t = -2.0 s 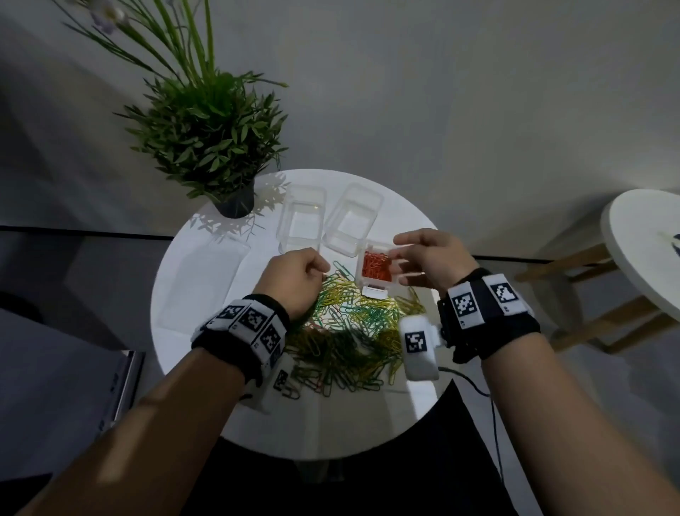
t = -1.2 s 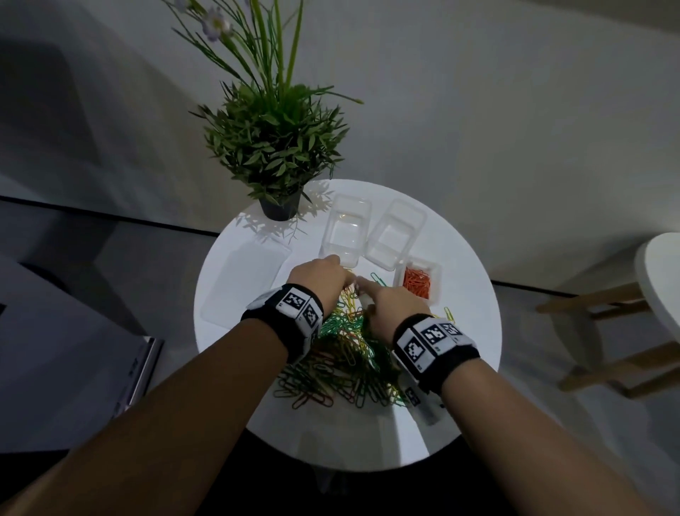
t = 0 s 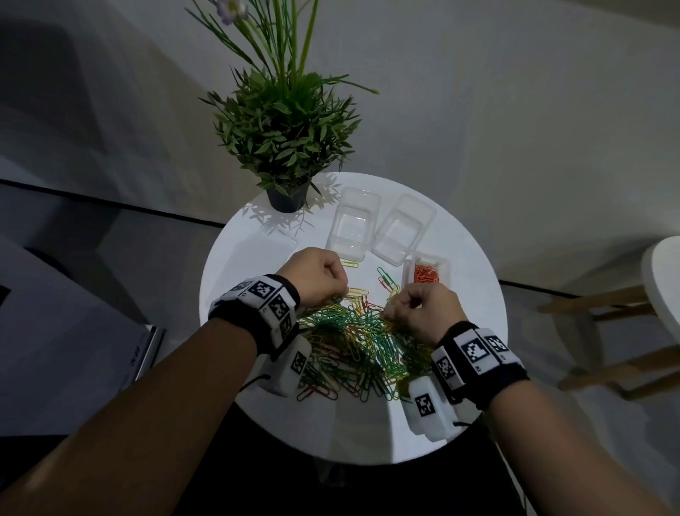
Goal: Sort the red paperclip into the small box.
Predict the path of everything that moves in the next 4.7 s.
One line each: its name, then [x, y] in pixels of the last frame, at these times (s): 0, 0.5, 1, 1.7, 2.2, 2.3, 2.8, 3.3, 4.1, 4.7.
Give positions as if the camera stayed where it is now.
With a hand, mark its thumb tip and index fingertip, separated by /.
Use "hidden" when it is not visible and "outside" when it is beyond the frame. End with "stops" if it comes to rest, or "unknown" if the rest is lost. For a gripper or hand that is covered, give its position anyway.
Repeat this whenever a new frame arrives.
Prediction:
left hand: [343, 293]/[343, 288] [329, 276]/[340, 285] [323, 278]/[329, 285] [315, 291]/[324, 289] [359, 287]/[375, 281] [358, 290]/[373, 287] [351, 292]/[349, 294] [336, 281]/[336, 294] [365, 275]/[361, 283] [301, 286]/[304, 297]
right hand: [394, 310]/[393, 315] [396, 285]/[392, 285] [379, 290]/[375, 286] [373, 299]/[370, 298] [372, 298]/[377, 297] [371, 301]/[376, 295] [401, 290]/[398, 293] [428, 318]/[410, 308] [409, 321]/[391, 312] [383, 305]/[384, 310]

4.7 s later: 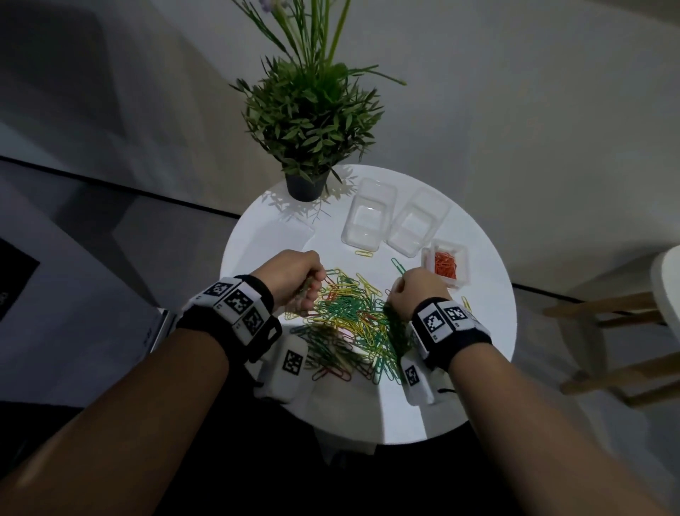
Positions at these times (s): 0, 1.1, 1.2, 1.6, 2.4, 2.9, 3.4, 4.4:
bunch of red paperclips: hidden hidden hidden hidden [316, 307] [304, 319] hidden hidden
left hand: [319, 270]/[322, 280] [359, 286]/[366, 268] [365, 287]/[371, 271] [370, 280]/[385, 286] [328, 279]/[344, 294] [309, 303]/[328, 298] [321, 291]/[325, 298] [366, 279]/[361, 283]
right hand: [396, 294]/[396, 299] [399, 281]/[402, 290] [406, 283]/[407, 294] [427, 284]/[437, 289] [390, 308]/[381, 304] [380, 315]/[374, 310] [374, 320]/[384, 307] [419, 290]/[418, 281]

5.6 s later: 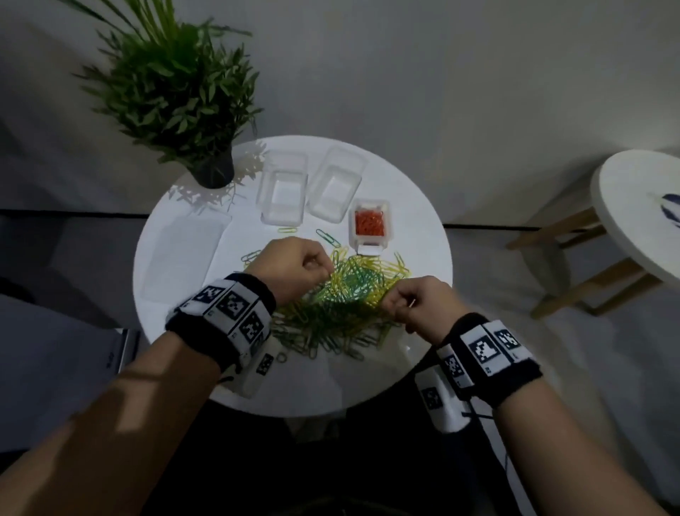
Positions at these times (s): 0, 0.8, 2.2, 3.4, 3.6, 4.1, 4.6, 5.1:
bunch of red paperclips: hidden hidden hidden [240, 336] [256, 322] hidden hidden hidden
left hand: [323, 272]/[332, 274] [263, 349]/[266, 330] [232, 341]/[229, 349] [262, 299]/[242, 318] [276, 285]/[258, 305] [368, 190]/[352, 206] [359, 201]/[382, 202] [344, 197]/[357, 198]
right hand: [404, 312]/[387, 314] [312, 343]/[305, 324] [293, 350]/[290, 339] [298, 348]/[298, 353] [304, 340]/[304, 342] [380, 208]/[380, 213] [395, 243]/[391, 244] [370, 265]/[364, 267]

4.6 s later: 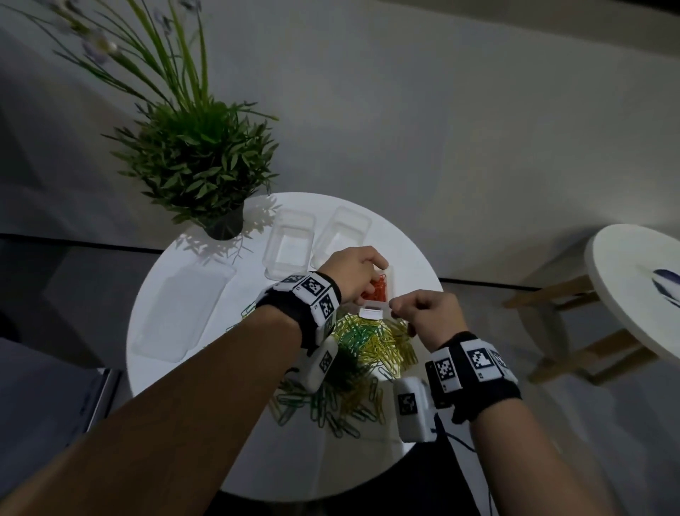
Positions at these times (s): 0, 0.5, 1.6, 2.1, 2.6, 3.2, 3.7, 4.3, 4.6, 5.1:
left hand: [364, 266]/[387, 269] [350, 263]/[362, 265] [271, 343]/[280, 340] [278, 330]/[279, 340] [255, 329]/[256, 335] [223, 354]/[225, 364] [230, 364]/[244, 362] [238, 375]/[249, 368] [272, 367]/[282, 364] [261, 348]/[256, 359]
right hand: [397, 309]/[393, 311] [371, 330]/[366, 334] [308, 339]/[302, 337] [300, 339]/[297, 339] [291, 347]/[294, 341] [287, 333]/[278, 346] [272, 366]/[276, 369] [282, 384]/[282, 384] [336, 360]/[335, 364] [296, 390]/[300, 379]

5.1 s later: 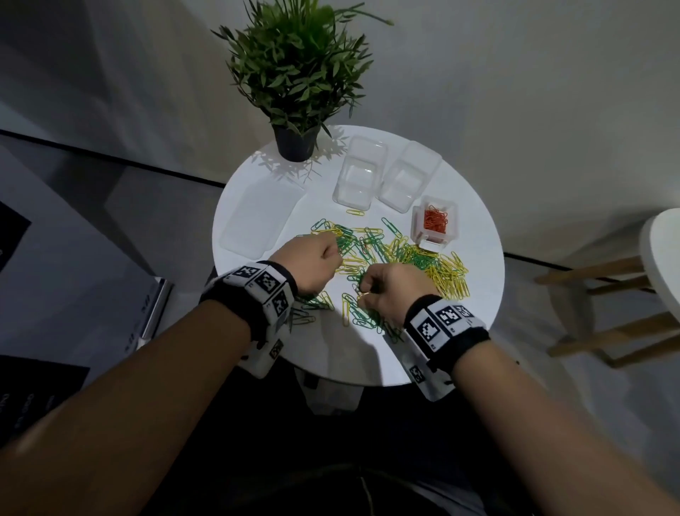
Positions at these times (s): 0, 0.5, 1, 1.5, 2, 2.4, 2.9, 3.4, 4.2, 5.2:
left hand: [334, 255]/[329, 265] [336, 266]/[334, 263] [332, 269]/[349, 275] [347, 280]/[343, 279] [334, 285]/[330, 283] [328, 274]/[323, 276] [292, 254]/[292, 255] [297, 233]/[293, 253] [301, 259]/[303, 264] [287, 255]/[294, 261]
right hand: [359, 299]/[363, 290] [355, 287]/[372, 285] [365, 283]/[353, 281] [378, 264]/[371, 265] [379, 250]/[371, 246] [367, 250]/[367, 253] [366, 253]/[371, 254] [373, 248]/[373, 257] [390, 247]/[390, 249] [374, 235]/[372, 241]

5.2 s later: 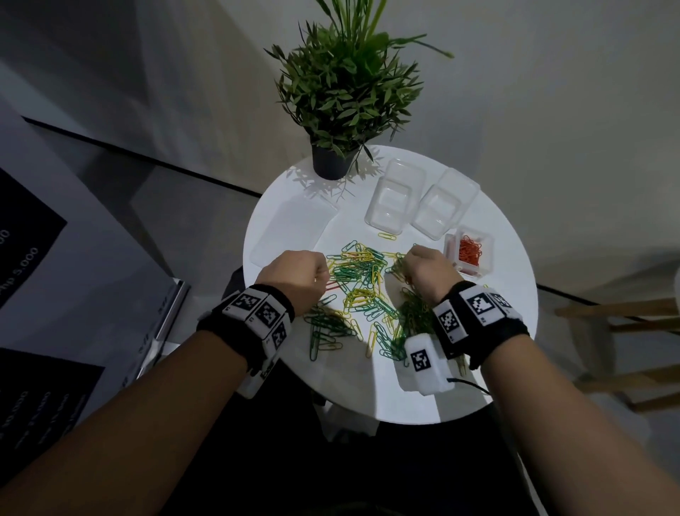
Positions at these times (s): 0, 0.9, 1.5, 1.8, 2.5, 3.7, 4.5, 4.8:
pile of green and yellow paperclips: [370, 300] [370, 300] [370, 300] [370, 300] [370, 300] [370, 300] [370, 300] [417, 307]
left hand: [317, 276]/[324, 284] [367, 264]/[359, 275] [451, 239]/[471, 235] [474, 228]/[479, 217] [405, 293]/[408, 257] [403, 314]/[408, 283] [408, 338]/[418, 302] [390, 365]/[407, 335]
right hand: [407, 262]/[406, 270] [374, 256]/[377, 260] [496, 231]/[499, 224] [521, 251]/[511, 232] [485, 310]/[480, 292] [464, 331]/[446, 289] [483, 361]/[445, 321] [469, 366]/[431, 325]

